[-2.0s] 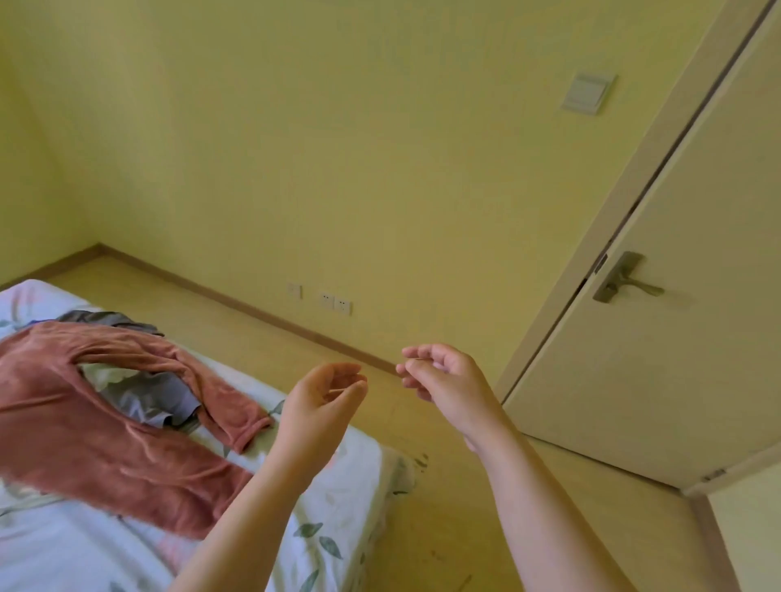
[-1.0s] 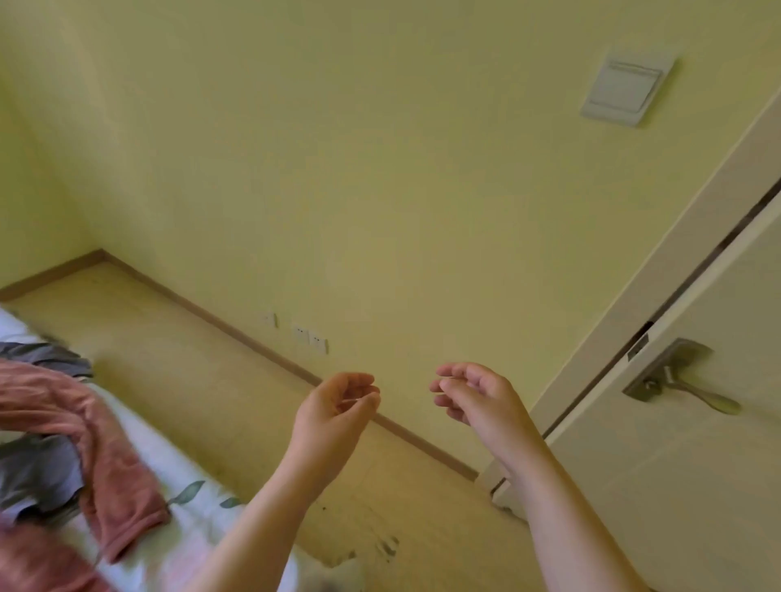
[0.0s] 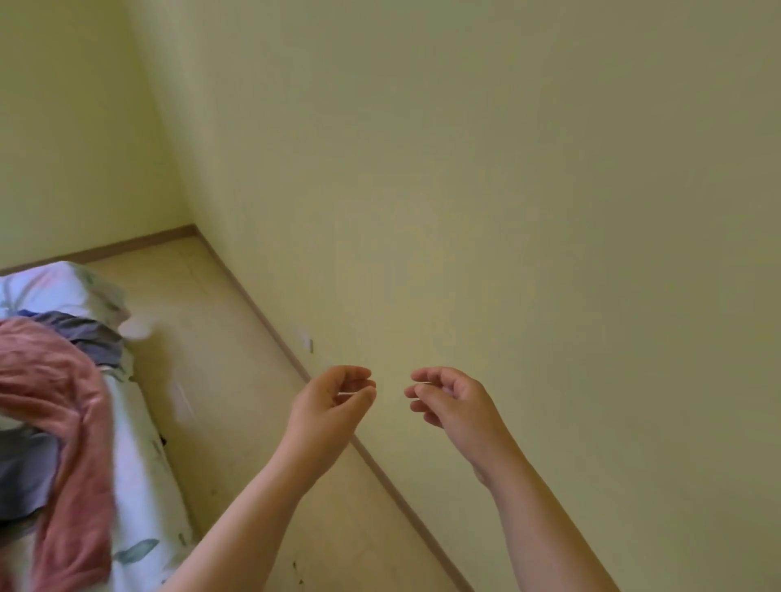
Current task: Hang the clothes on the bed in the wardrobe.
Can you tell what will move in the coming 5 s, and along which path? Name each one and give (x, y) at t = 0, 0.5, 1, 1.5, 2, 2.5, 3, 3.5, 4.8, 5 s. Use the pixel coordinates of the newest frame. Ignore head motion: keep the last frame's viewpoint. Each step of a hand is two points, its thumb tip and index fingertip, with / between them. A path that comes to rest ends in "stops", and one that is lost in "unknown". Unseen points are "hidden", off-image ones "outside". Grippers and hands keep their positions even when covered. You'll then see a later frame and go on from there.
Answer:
rust-red fleece pants on a white hanger: (49, 391) (49, 391) (49, 391) (49, 391) (49, 391) (49, 391) (49, 391) (49, 391) outside outside
left hand: (369, 390)/(370, 372) (276, 310)/(270, 298) (170, 284)/(162, 277) (73, 246)/(68, 239) (43, 187)/(38, 178) outside outside outside outside outside
right hand: (418, 386)/(409, 378) (310, 286)/(300, 284) (202, 253)/(192, 250) (118, 218)/(108, 218) (75, 164)/(67, 165) (8, 156)/(3, 160) outside outside outside outside

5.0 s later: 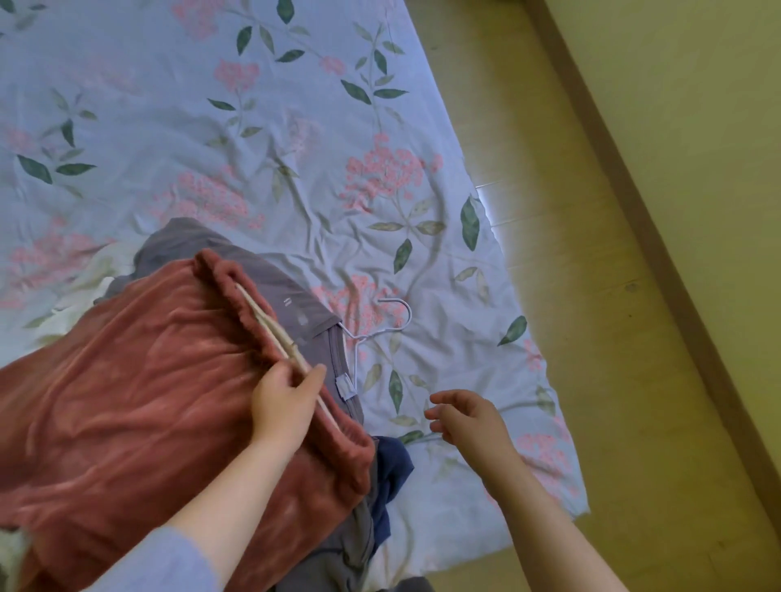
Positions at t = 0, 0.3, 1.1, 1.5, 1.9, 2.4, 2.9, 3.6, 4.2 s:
rust-red fleece pants on a white hanger: (159, 421) (132, 443) (13, 490) outside outside hidden hidden hidden hidden
dark gray T-shirt on a wire hanger: (287, 311) (287, 311) (234, 444) outside hidden hidden hidden hidden hidden
left hand: (318, 365)/(312, 381) (277, 401)/(279, 412) (54, 413)/(63, 484) unknown
right hand: (439, 412)/(430, 402) (386, 395)/(381, 390) (294, 394)/(299, 437) unknown

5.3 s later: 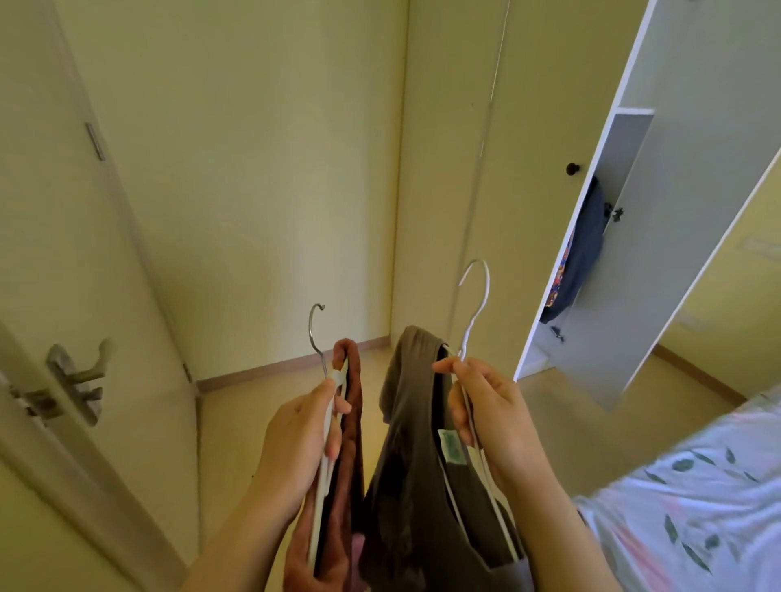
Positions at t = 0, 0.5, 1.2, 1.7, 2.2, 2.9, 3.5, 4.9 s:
rust-red fleece pants on a white hanger: (339, 500) (355, 371) (450, 335) (503, 317) (550, 316) (613, 309) (643, 281) (638, 238)
dark gray T-shirt on a wire hanger: (421, 513) (405, 388) (485, 365) (526, 344) (563, 337) (637, 327) (671, 293) (668, 244)
left hand: (327, 374)/(350, 411) (362, 298)/(373, 327) (475, 284)/(474, 309) (544, 281)/(540, 301) (598, 284)/(594, 304) (650, 278)/(645, 295) (661, 250)/(659, 267) (632, 213)/(641, 223)
right hand: (463, 362)/(433, 372) (459, 304)/(437, 307) (557, 309)/(537, 309) (610, 304)/(590, 301) (664, 308)/(643, 303) (720, 299)/(697, 295) (728, 256)/(709, 255) (677, 213)/(666, 213)

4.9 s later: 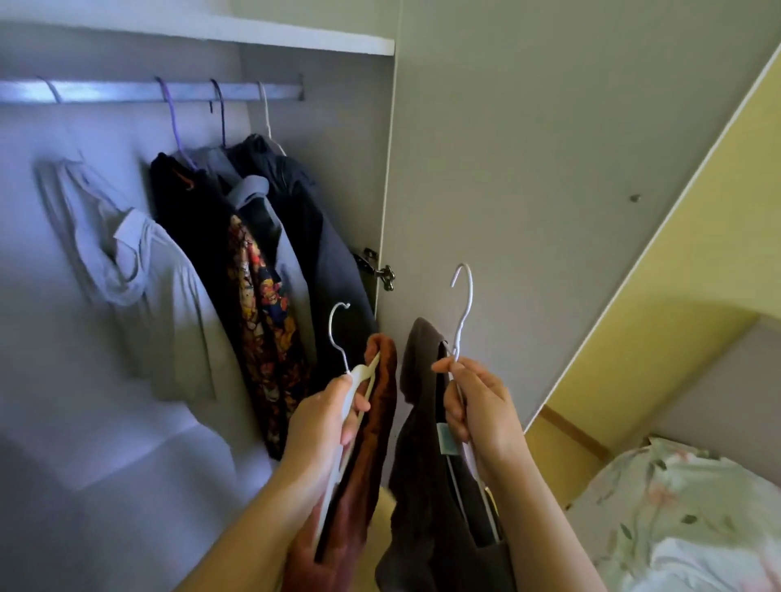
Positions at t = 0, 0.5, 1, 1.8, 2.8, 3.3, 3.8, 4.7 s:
rust-red fleece pants on a white hanger: (354, 488) (300, 534) outside (12, 489) (37, 381) (28, 342) (43, 353) (70, 390)
dark gray T-shirt on a wire hanger: (433, 513) (381, 484) (238, 543) (95, 387) (129, 312) (128, 303) (115, 306) (140, 336)
left hand: (346, 374)/(368, 412) (249, 424)/(283, 438) outside/(71, 546) outside outside outside outside outside
right hand: (458, 367)/(430, 372) (337, 364)/(320, 378) (161, 413)/(133, 439) outside (50, 175)/(24, 182) (52, 176)/(26, 182) (48, 180)/(18, 181) (66, 223)/(59, 207)

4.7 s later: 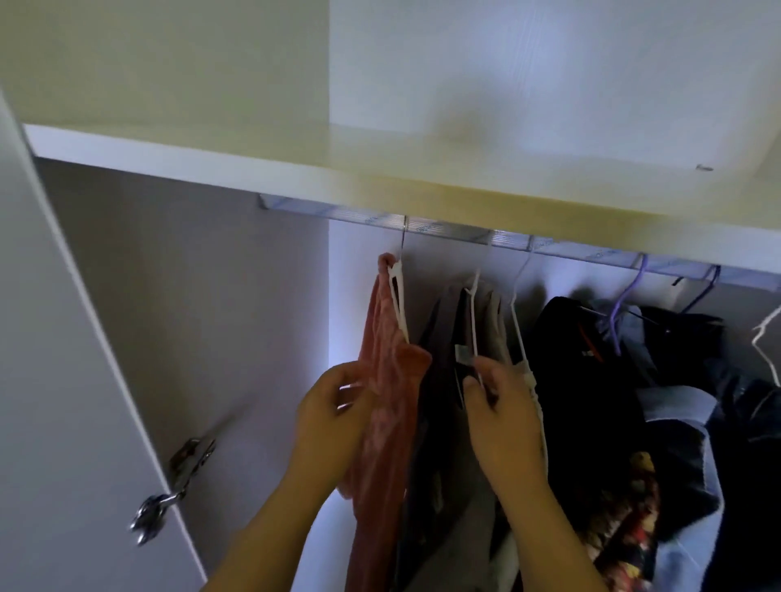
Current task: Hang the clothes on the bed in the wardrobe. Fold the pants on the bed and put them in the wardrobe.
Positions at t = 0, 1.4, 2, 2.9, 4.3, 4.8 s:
left hand: (372, 382)/(374, 363) outside unknown
right hand: (469, 374)/(471, 351) outside unknown

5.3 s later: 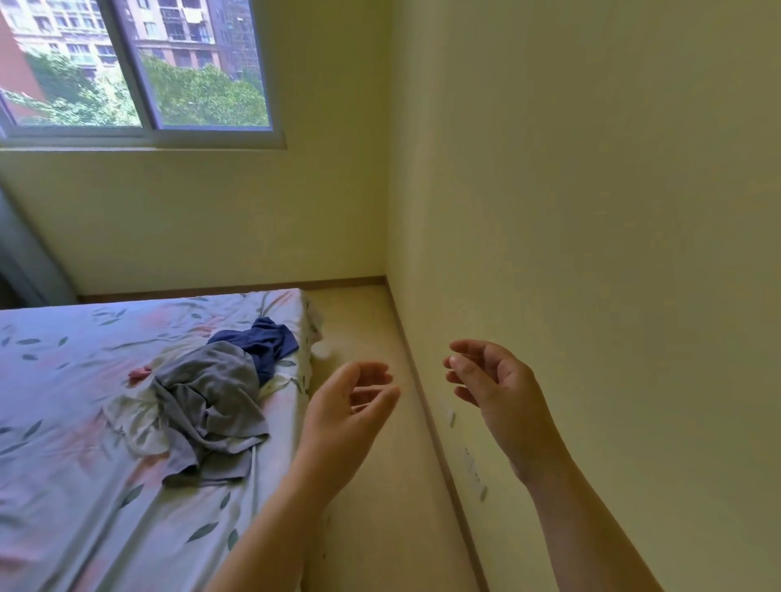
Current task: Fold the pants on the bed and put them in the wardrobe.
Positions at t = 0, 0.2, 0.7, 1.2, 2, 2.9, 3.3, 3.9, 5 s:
gray pants: (210, 409) (210, 409) (210, 409) (210, 409) (210, 409) (210, 409) (210, 409) (215, 402) (186, 277)
left hand: (399, 390)/(392, 369) (342, 372)/(335, 356) (284, 318)/(279, 309) (296, 278)/(292, 272) (226, 279)/(223, 276) (209, 305)/(205, 305) (213, 328)/(209, 328) (209, 334)/(207, 336) (164, 217)/(153, 221)
right hand: (456, 356)/(450, 347) (395, 340)/(390, 332) (325, 288)/(320, 283) (325, 244)/(321, 243) (258, 251)/(254, 252) (226, 292)/(230, 297) (224, 325)/(222, 315) (222, 341)/(223, 334) (134, 197)/(137, 203)

